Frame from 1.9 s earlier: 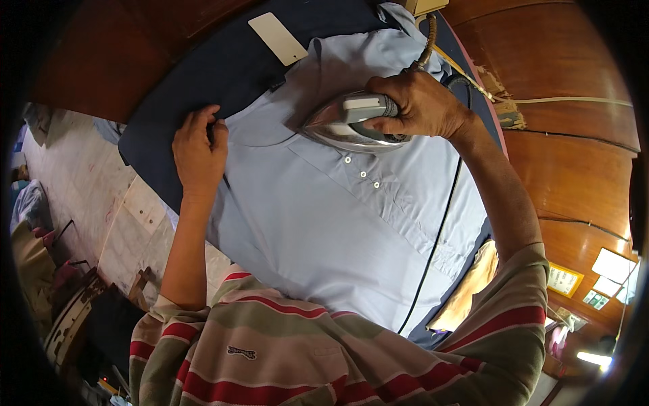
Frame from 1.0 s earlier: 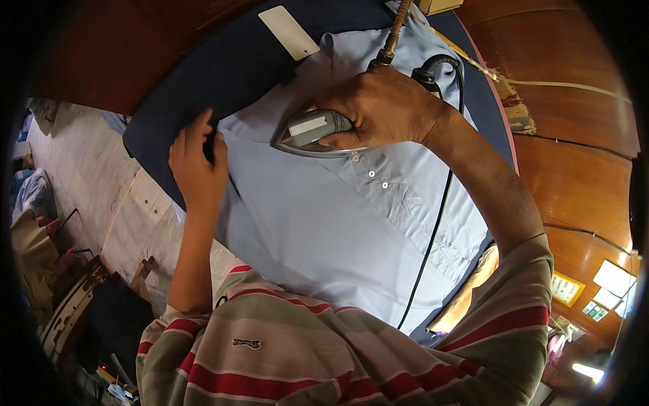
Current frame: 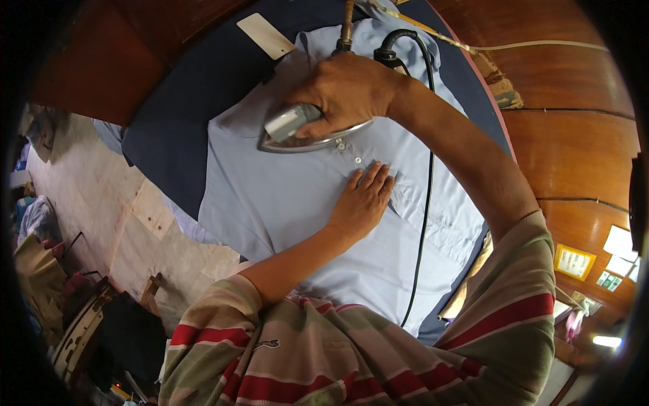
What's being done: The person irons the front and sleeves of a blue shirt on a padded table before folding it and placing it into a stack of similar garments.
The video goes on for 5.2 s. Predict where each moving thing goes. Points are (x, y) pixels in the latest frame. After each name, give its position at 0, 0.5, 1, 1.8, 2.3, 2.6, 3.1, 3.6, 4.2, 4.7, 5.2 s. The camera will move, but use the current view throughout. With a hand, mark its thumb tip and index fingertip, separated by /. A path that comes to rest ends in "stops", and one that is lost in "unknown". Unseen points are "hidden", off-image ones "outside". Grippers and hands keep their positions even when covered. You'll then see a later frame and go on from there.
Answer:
steam iron with gray handle: (322, 114) (395, 120) (357, 217) (356, 222) (349, 219) (348, 215) (414, 218) (441, 211) (429, 217) (427, 210) (421, 170)
left hand: (384, 198)/(389, 178) (306, 203)/(319, 186) (325, 127)/(330, 98) (308, 121)/(317, 94) (309, 129)/(321, 102) (307, 129)/(322, 99) (322, 127)/(339, 99) (316, 122)/(336, 95) (312, 121)/(333, 95) (309, 122)/(333, 95) (320, 114)/(334, 89)
right hand: (303, 134)/(296, 105) (390, 93)/(406, 76) (358, 182)/(380, 178) (358, 187)/(377, 191) (353, 183)/(374, 188) (349, 184)/(370, 186) (420, 194)/(427, 196) (455, 177)/(458, 183) (435, 189)/(442, 192) (432, 185)/(438, 185) (416, 148)/(421, 133)

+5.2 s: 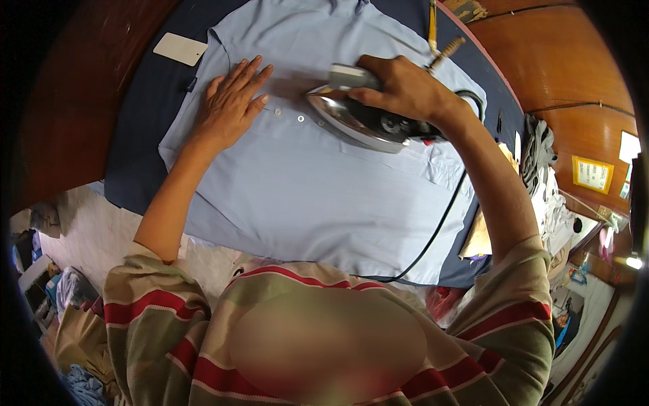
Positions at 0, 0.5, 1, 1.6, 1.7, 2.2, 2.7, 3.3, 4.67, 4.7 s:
steam iron with gray handle: (371, 112) (347, 99) (392, 134) (369, 174) (348, 172) (358, 175) (346, 167) (345, 168) (336, 178) (338, 178)
left hand: (256, 96)/(261, 66) (243, 97)/(247, 67) unknown
right hand: (353, 91)/(360, 73) (323, 86)/(326, 64) (389, 132)/(391, 116) (367, 161)/(380, 142) (346, 158)/(363, 140) (358, 161)/(373, 151) (347, 156)/(363, 145) (345, 160)/(363, 146) (338, 187)/(356, 157) (341, 183)/(361, 156)

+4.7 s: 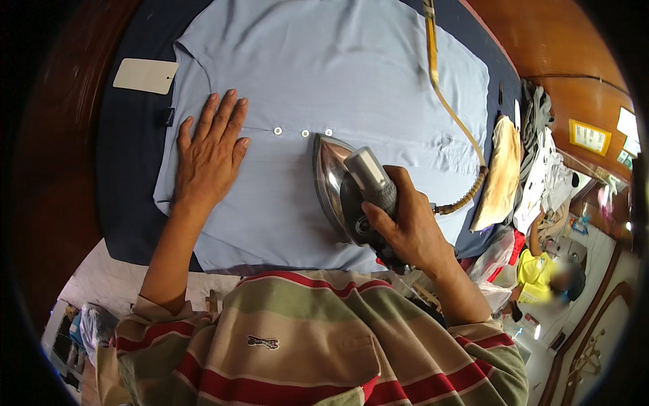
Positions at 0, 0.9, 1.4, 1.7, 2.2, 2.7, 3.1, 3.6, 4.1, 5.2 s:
steam iron with gray handle: (361, 201) (373, 191) (408, 119) (342, 100) (341, 88) (330, 83) (324, 77) (348, 80) (358, 74) (466, 157)
left hand: (241, 138)/(242, 101) (245, 134)/(245, 95) (245, 129)/(243, 92) (243, 128)/(239, 88) (241, 127)/(238, 87) (241, 127)/(236, 89) (240, 129)/(237, 90) (239, 130)/(237, 91) (240, 130)/(238, 91) (380, 174)/(389, 152)
right hand: (367, 207)/(381, 171) (378, 180)/(392, 159) (420, 88)/(425, 83) (339, 112)/(332, 75) (357, 108)/(333, 76) (352, 104)/(323, 84) (344, 101)/(313, 83) (375, 106)/(352, 87) (384, 99)/(360, 80) (471, 149)/(472, 132)

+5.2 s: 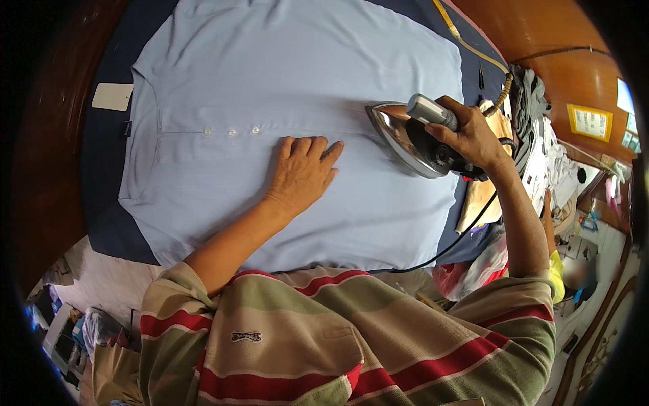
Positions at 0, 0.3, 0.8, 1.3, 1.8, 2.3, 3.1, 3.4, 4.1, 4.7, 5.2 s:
steam iron with gray handle: (426, 140) (425, 148) (403, 155) (401, 135) (384, 150) (378, 150) (363, 140) (370, 160) (385, 172) (427, 193) (401, 173)
left hand: (331, 169)/(339, 144) (332, 153)/(337, 148) (330, 150)/(335, 147) (324, 158)/(329, 155) (323, 174)/(333, 158) (192, 118)/(182, 93) (192, 121)/(183, 94) (192, 118)/(182, 93) (235, 133)/(233, 104) (327, 150)/(324, 148) (324, 151)/(321, 150)
right hand: (427, 129)/(432, 112) (429, 138)/(431, 121) (400, 155)/(406, 132) (394, 113)/(400, 101) (376, 140)/(379, 118) (369, 155)/(373, 132) (345, 124)/(360, 111) (362, 173)/(363, 146) (380, 179)/(388, 158) (430, 194)/(433, 175) (396, 178)/(398, 152)

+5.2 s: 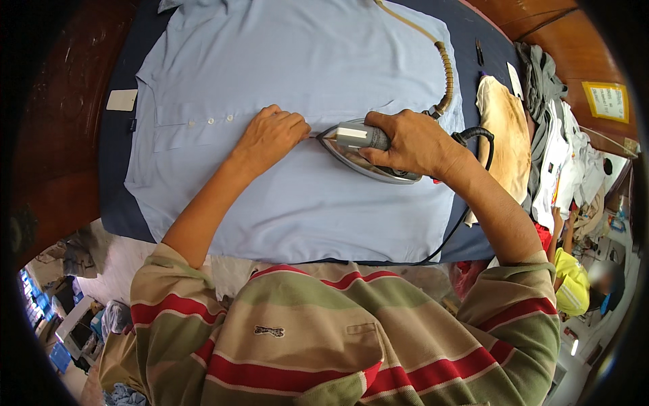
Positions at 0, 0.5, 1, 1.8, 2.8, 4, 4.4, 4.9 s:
steam iron with gray handle: (377, 148) (376, 148) (370, 151) (388, 179) (519, 148) stops
light blue buttoned shirt: (308, 118) (308, 118) (308, 118) (308, 118) (318, 141) (283, 119) (298, 118) (329, 120)
left hand: (303, 134)/(300, 134) (184, 126)/(170, 108) (179, 126)/(165, 107) (187, 122)/(174, 100) (321, 249)/(323, 245) (160, 116)/(151, 110) (170, 110)/(162, 92) (307, 97)/(313, 77)
right hand: (366, 151)/(372, 126) (369, 150)/(377, 128) (361, 153)/(370, 134) (390, 194)/(388, 164) (429, 139)/(435, 117) (461, 123)/(467, 129) (438, 122)/(452, 103) (397, 109)/(399, 102)

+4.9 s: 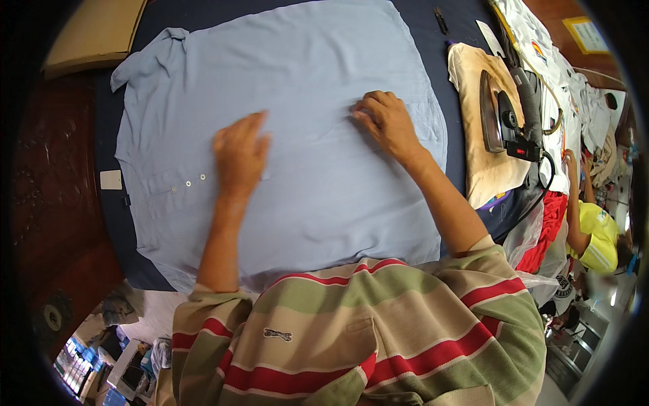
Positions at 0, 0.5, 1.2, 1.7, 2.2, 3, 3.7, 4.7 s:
steam iron with gray handle: (507, 116) (507, 116) (507, 116) (510, 115) (413, 123) (374, 126) (392, 110) (327, 136)
left hand: (265, 135)/(263, 114) (317, 125)/(311, 120) (306, 118)/(304, 114) (309, 119)/(308, 114) (309, 116)/(306, 111) (194, 162)/(180, 146) (194, 160)/(182, 144) unknown
right hand: (359, 116)/(359, 108) (352, 138)/(347, 127) (357, 138)/(346, 112) (518, 102)/(529, 96) (419, 122)/(414, 87) (354, 118)/(373, 96) (373, 101)/(387, 80) (300, 134)/(323, 114)

